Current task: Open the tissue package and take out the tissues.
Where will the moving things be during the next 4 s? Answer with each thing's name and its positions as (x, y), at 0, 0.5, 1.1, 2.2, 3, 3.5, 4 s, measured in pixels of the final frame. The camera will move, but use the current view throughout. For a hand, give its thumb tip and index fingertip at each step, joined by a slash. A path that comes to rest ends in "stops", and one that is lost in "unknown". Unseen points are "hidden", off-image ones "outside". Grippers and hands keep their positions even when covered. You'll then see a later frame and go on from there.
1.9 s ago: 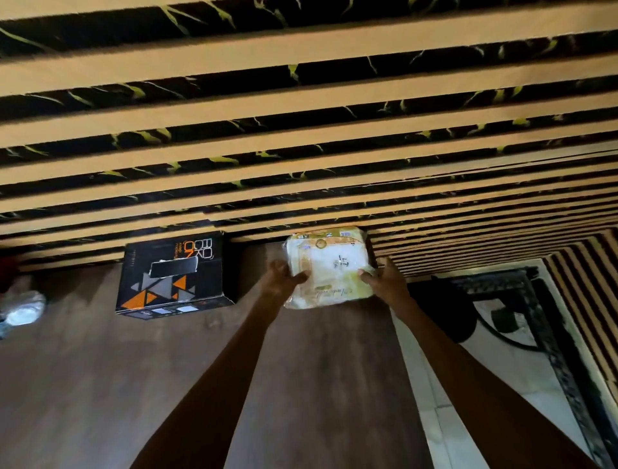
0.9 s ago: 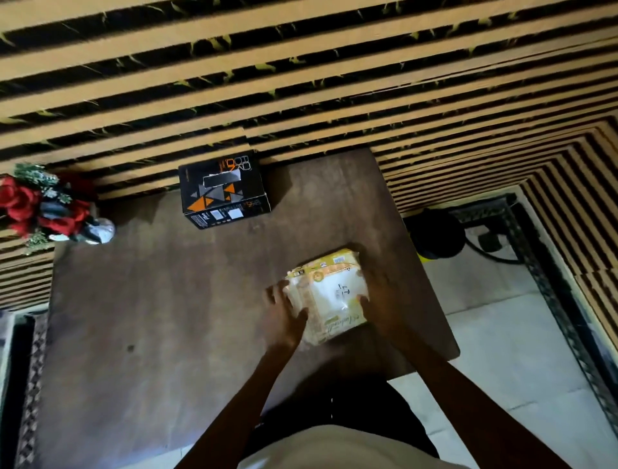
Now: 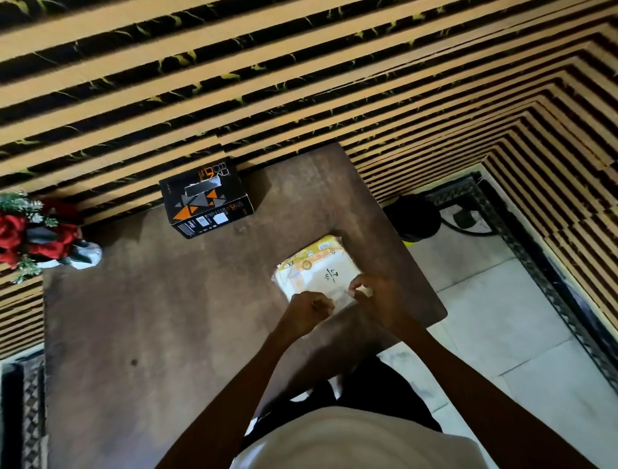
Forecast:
clear and yellow plastic tissue package: (317, 276) (333, 273) (348, 270) (352, 272) (340, 271) (337, 270) (332, 271)
stack of white tissues with orange border: (319, 278) (334, 273) (345, 271) (346, 275) (336, 275) (333, 273) (331, 273)
left hand: (330, 313)/(331, 308) (346, 304)/(350, 300) (341, 281)/(345, 289) (340, 276)/(328, 268) (311, 283)/(304, 273) (307, 285)/(304, 275) (303, 287)/(302, 277)
right hand: (354, 292)/(350, 293) (382, 287)/(377, 289) (399, 269)/(399, 284) (368, 279)/(367, 274) (352, 273)/(354, 274) (344, 266)/(361, 260) (336, 268)/(340, 274)

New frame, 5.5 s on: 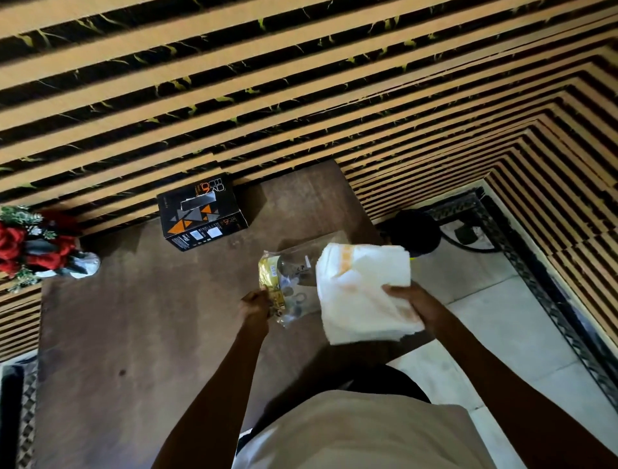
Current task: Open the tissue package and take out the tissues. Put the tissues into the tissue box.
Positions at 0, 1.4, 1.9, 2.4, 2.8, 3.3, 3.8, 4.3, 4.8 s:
clear and yellow plastic tissue package: (295, 278) (327, 247) (323, 243) (327, 249) stops
stack of white tissues with orange border: (365, 292) (365, 316) (359, 318) stops
black box with orange and grey triangles: (202, 212) (202, 212) (202, 212) (214, 214) (215, 259) (231, 343) (232, 335) stops
left hand: (265, 288)/(269, 292) (303, 279)/(289, 266) (201, 263)/(196, 254) (168, 222)/(162, 219) (158, 284)/(150, 266) (187, 405)/(166, 379) (240, 369)/(215, 314) stops
right hand: (382, 289)/(376, 278) (374, 287)/(387, 271) (262, 246)/(265, 241) (212, 208)/(235, 197) (219, 269)/(231, 251) (256, 377)/(260, 350) (264, 334)/(265, 329) stops

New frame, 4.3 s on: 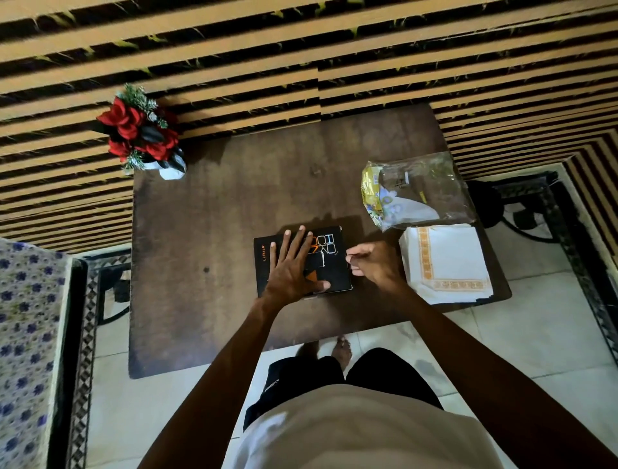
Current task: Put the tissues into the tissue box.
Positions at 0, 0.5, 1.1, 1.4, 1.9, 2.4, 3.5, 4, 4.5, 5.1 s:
stack of white tissues with orange border: (447, 263) (447, 263) (447, 263) (447, 263) (445, 267) (433, 269) (439, 253) (386, 279) (379, 269) (373, 276)
black box with orange and grey triangles: (302, 262) (301, 262) (302, 261) (301, 264) (297, 268) (292, 272) stops
left hand: (330, 285)/(309, 232) (329, 286)/(308, 233) (329, 284)/(319, 235) (351, 267)/(353, 248) (367, 298)/(349, 231) (358, 310)/(350, 240) (354, 314)/(351, 242) (344, 310)/(353, 239) (360, 288)/(358, 278) (347, 280)/(350, 267)
right hand: (349, 260)/(348, 256) (350, 262)/(347, 255) (375, 263)/(375, 252) (372, 270)/(380, 269) (461, 255)/(478, 253) (450, 276)/(455, 274) (465, 265)/(459, 270) (412, 282)/(402, 284) (397, 267)/(399, 255) (388, 285)/(383, 281)

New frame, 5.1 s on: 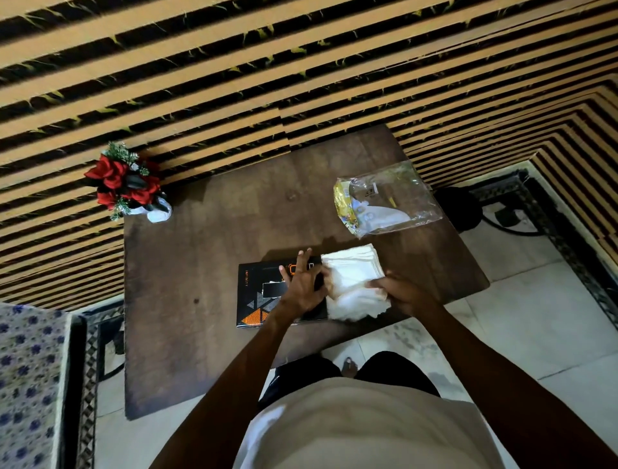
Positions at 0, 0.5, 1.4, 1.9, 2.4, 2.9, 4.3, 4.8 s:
stack of white tissues with orange border: (353, 282) (348, 287) (339, 292) (337, 290) (334, 285) hidden hidden hidden
left hand: (327, 287)/(328, 275) (329, 303)/(326, 296) (308, 317)/(299, 260) (309, 316)/(299, 257) (312, 314)/(299, 255) (308, 310)/(298, 252) (239, 287)/(237, 279) unknown
right hand: (367, 288)/(362, 284) (353, 292)/(347, 292) (340, 291)/(341, 284) (336, 299)/(334, 294) (325, 293)/(326, 279) (311, 284)/(305, 280) (311, 324)/(302, 315) unknown

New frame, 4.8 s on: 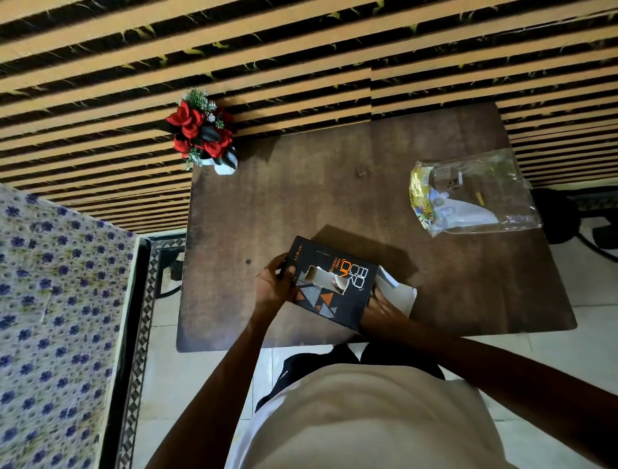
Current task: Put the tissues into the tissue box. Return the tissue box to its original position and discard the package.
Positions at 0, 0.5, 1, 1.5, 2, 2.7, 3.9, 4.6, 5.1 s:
clear and yellow plastic tissue package: (472, 194) (472, 194) (472, 194) (472, 194) (472, 194) (472, 194) (472, 194) (463, 205) (543, 200)
black box with orange and grey triangles: (329, 283) (330, 280) (331, 279) (329, 273) (333, 265) (338, 270) (335, 147) (317, 144) (317, 144)

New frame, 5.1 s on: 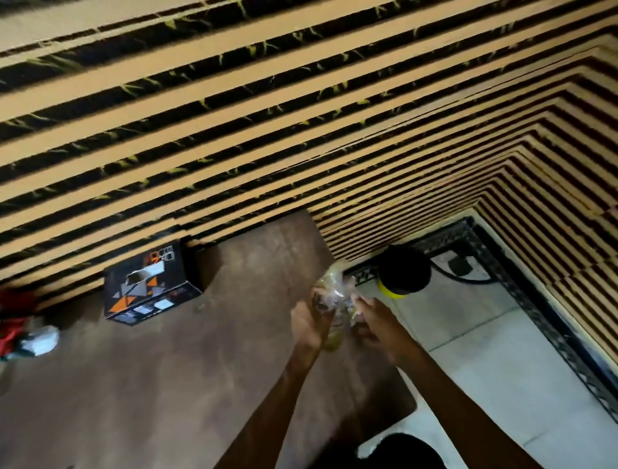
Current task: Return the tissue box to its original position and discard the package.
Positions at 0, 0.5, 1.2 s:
clear and yellow plastic tissue package: (335, 303) (417, 265) (399, 272)
left hand: (339, 304)/(328, 302) (417, 272)/(418, 254) (386, 266)/(386, 263)
right hand: (352, 297)/(352, 302) (426, 265)/(419, 259) (400, 267)/(403, 267)

